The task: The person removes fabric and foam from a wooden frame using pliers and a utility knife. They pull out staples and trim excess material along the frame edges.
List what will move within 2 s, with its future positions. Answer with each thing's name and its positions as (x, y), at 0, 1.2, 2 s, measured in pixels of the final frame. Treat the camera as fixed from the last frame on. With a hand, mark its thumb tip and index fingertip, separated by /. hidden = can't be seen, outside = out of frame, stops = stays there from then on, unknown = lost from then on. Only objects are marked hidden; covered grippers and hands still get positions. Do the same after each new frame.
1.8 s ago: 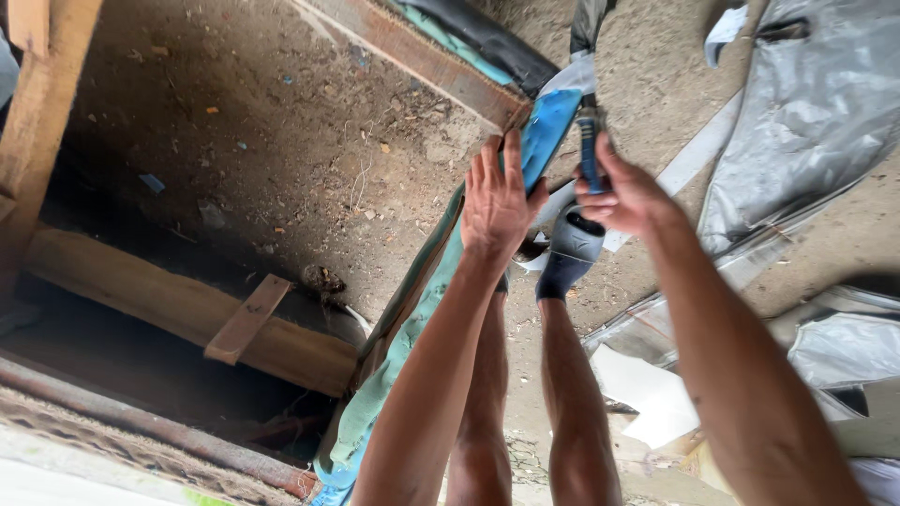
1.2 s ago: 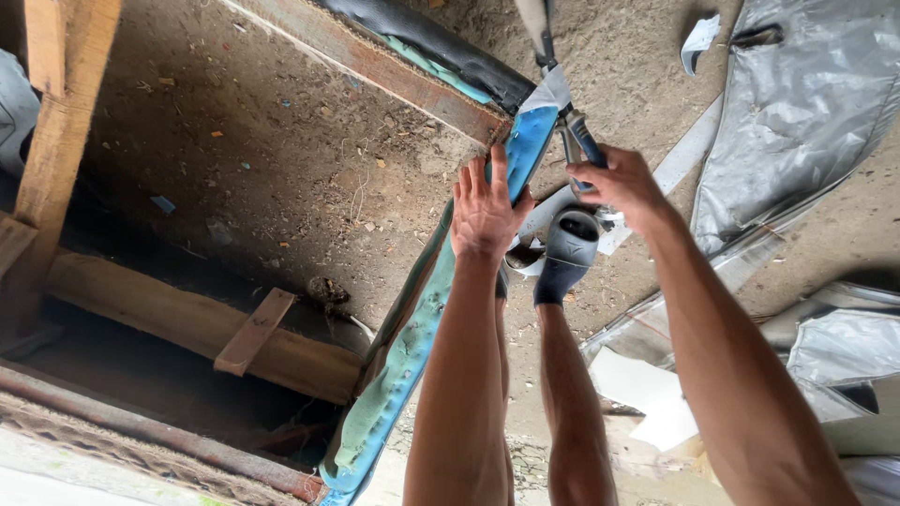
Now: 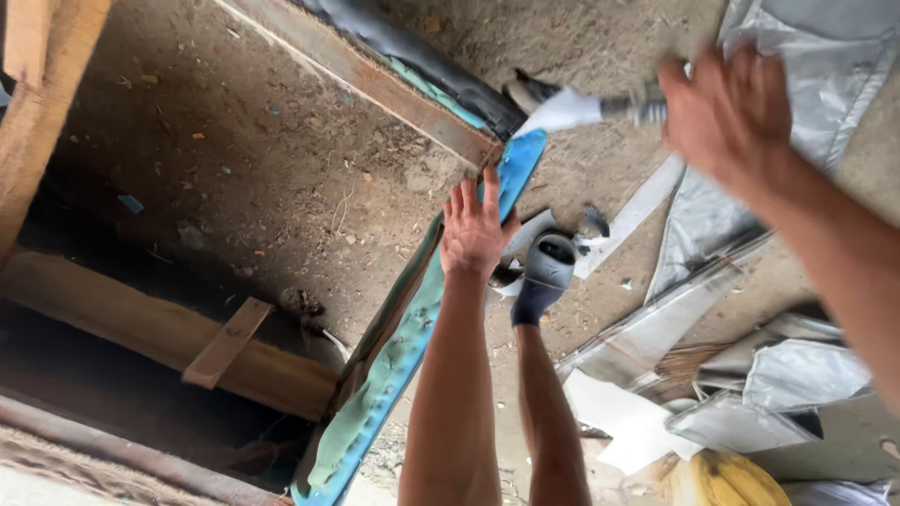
blue-handled pliers: (640, 108) (610, 248) (689, 247)
black and white upholstery fabric strip: (555, 107) (557, 170) (628, 169)
left hand: (515, 210)/(486, 166) (518, 214)/(484, 164) (544, 243)/(514, 196)
right hand: (686, 99)/(685, 68) (611, 287)/(638, 273) outside

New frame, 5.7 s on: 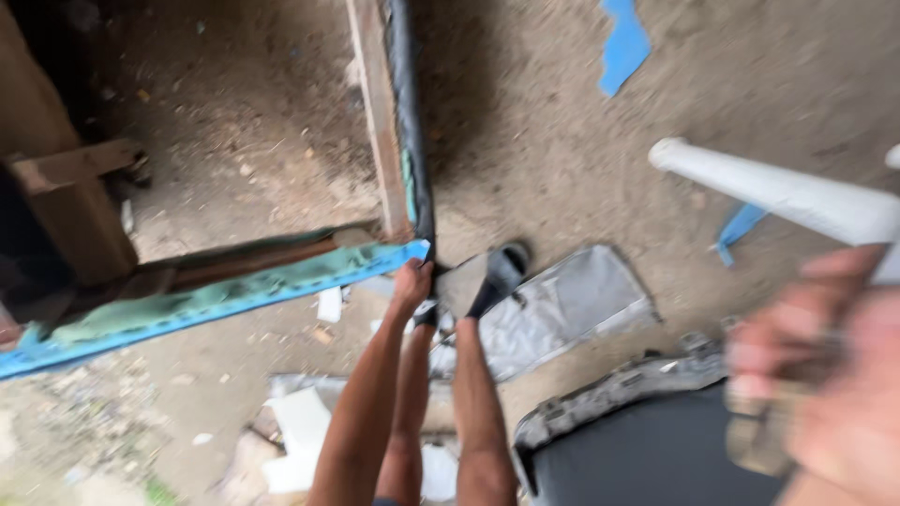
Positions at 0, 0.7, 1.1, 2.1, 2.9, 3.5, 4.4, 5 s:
metal scissors: (766, 422) (464, 278) (461, 276) (458, 265) (463, 258) (463, 260) (477, 290) (470, 269)
black and white upholstery fabric strip: hidden (400, 271) (389, 278) (399, 292) (376, 277) (402, 231) (405, 230) (402, 251)
left hand: (431, 259)/(423, 260) (421, 275)/(431, 274) (419, 281)/(424, 279) (431, 290)/(441, 287) (386, 267)/(408, 260) (456, 238)/(453, 220) (453, 244)/(451, 244) (397, 185)/(397, 184)
right hand: (893, 335)/(882, 308) (460, 269)/(459, 273) (454, 266)/(459, 275) (451, 264)/(452, 272) (457, 249)/(461, 262) (459, 253)/(463, 258) (458, 235)/(460, 249) (454, 222)/(456, 234)

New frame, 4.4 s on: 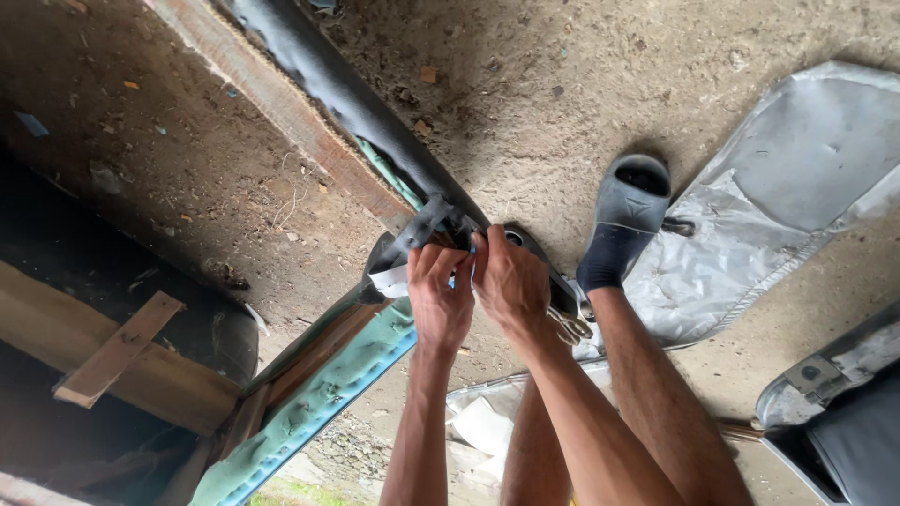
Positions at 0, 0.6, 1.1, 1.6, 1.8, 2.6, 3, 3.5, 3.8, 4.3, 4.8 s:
metal scissors: (541, 302) (520, 272) (479, 226) (414, 163) (396, 147) (335, 74) (336, 62) (343, 65) (346, 68) (322, 45) outside
black and white upholstery fabric strip: (405, 256) (319, 253) stops
left hand: (471, 254)/(467, 256) (346, 214)/(346, 211) (206, 20)/(212, 43) (198, 42)/(212, 71) (208, 52)/(224, 75) (233, 63)/(245, 77) (246, 65)/(262, 83) (254, 64)/(263, 80) (267, 63)/(272, 81) (259, 57)/(267, 76) (264, 64)/(273, 87)
right hand: (475, 233)/(492, 249) (463, 215)/(478, 227) (450, 205)/(466, 219) (392, 154)/(412, 169) (376, 135)/(396, 154) (317, 66)/(339, 81) (317, 62)/(338, 78) (323, 71)/(346, 89) (328, 68)/(353, 83) (308, 44)/(328, 62) outside/(295, 20)

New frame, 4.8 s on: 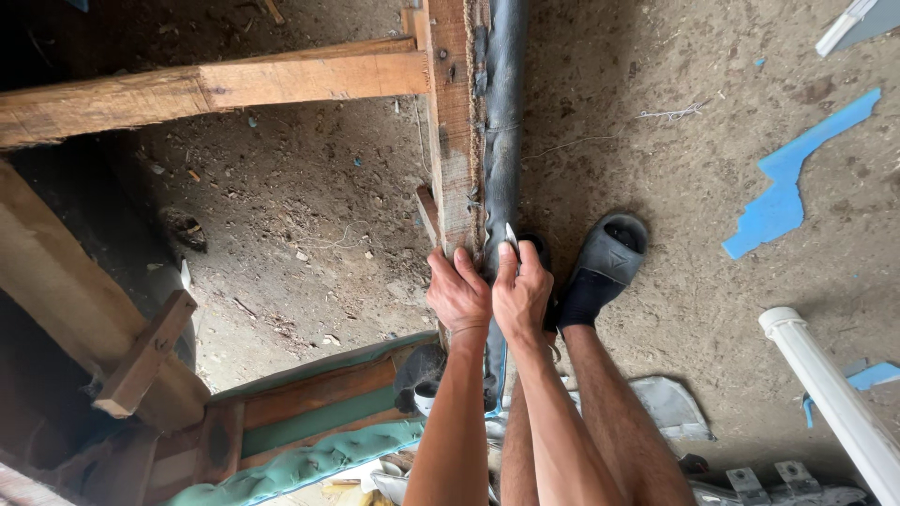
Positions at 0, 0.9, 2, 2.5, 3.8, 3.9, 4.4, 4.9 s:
metal scissors: (513, 247) (525, 203) (528, 191) (528, 184) (527, 174) (520, 165) (512, 138) (517, 129)
left hand: (460, 251)/(444, 250) (467, 253)/(453, 253) (472, 248)/(458, 249) (474, 249)/(459, 250) (495, 160)/(485, 169) (497, 159)/(487, 166) (493, 178)/(490, 164) (502, 182)/(490, 162)
right hand: (506, 245)/(510, 261) (513, 199)/(516, 222) (521, 191)/(522, 212) (521, 186)/(519, 203) (519, 179)/(523, 191) (513, 167)/(519, 179) (506, 141)/(511, 159) (512, 132)/(517, 151)

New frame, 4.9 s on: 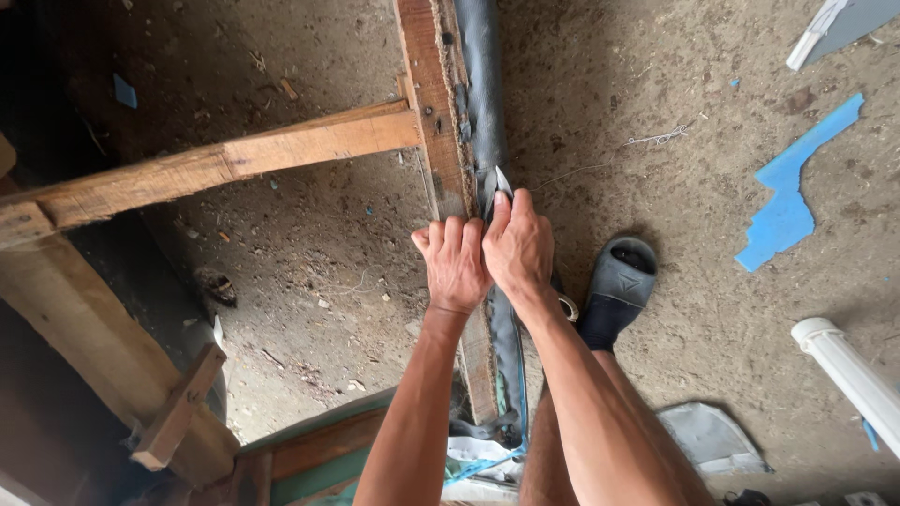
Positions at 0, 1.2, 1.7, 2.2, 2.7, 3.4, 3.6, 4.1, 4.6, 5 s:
metal scissors: (503, 190) (508, 171) (511, 167) (529, 154) (514, 173) (499, 167) (497, 163) (510, 154) (502, 140) (505, 145)
left hand: (492, 239)/(480, 221) (496, 240)/(482, 234) (496, 239)/(483, 233) (494, 237)/(482, 237) (487, 174)/(465, 143) (484, 184)/(475, 179) (457, 174)/(459, 168) (331, 70)/(346, 117) (338, 77)/(351, 124) (340, 80)/(353, 125)
right hand: (498, 193)/(506, 209) (499, 176)/(504, 196) (502, 175)/(507, 191) (523, 163)/(519, 183) (503, 182)/(500, 193) (491, 170)/(499, 189) (494, 169)/(497, 189) (502, 159)/(506, 179) (495, 139)/(501, 159) (498, 143)/(502, 159)

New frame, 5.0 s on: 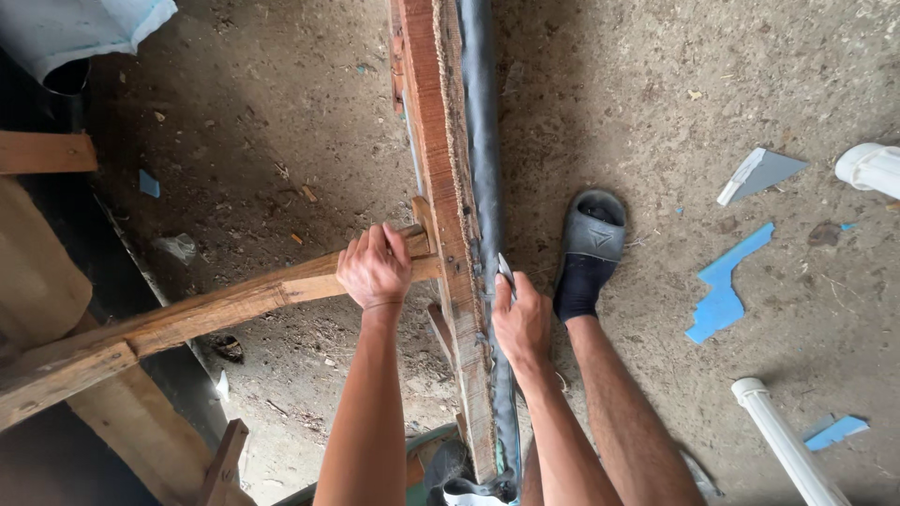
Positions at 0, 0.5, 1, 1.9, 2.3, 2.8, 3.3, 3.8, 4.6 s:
metal scissors: (506, 275) (511, 282) (508, 268) (514, 267) (513, 277) (519, 275) (512, 222) (520, 203) (522, 212)
left hand: (382, 222)/(389, 252) (382, 217)/(387, 245) (384, 215)/(388, 241) (393, 220)/(396, 247) (395, 222)/(396, 246) stops
right hand: (501, 276)/(504, 284) (501, 282)/(500, 294) (502, 267)/(504, 280) (506, 268)/(505, 279) (505, 276)/(504, 282) (511, 277)/(508, 286) (504, 223)/(509, 236) (508, 204)/(508, 221) (511, 212)/(512, 231)

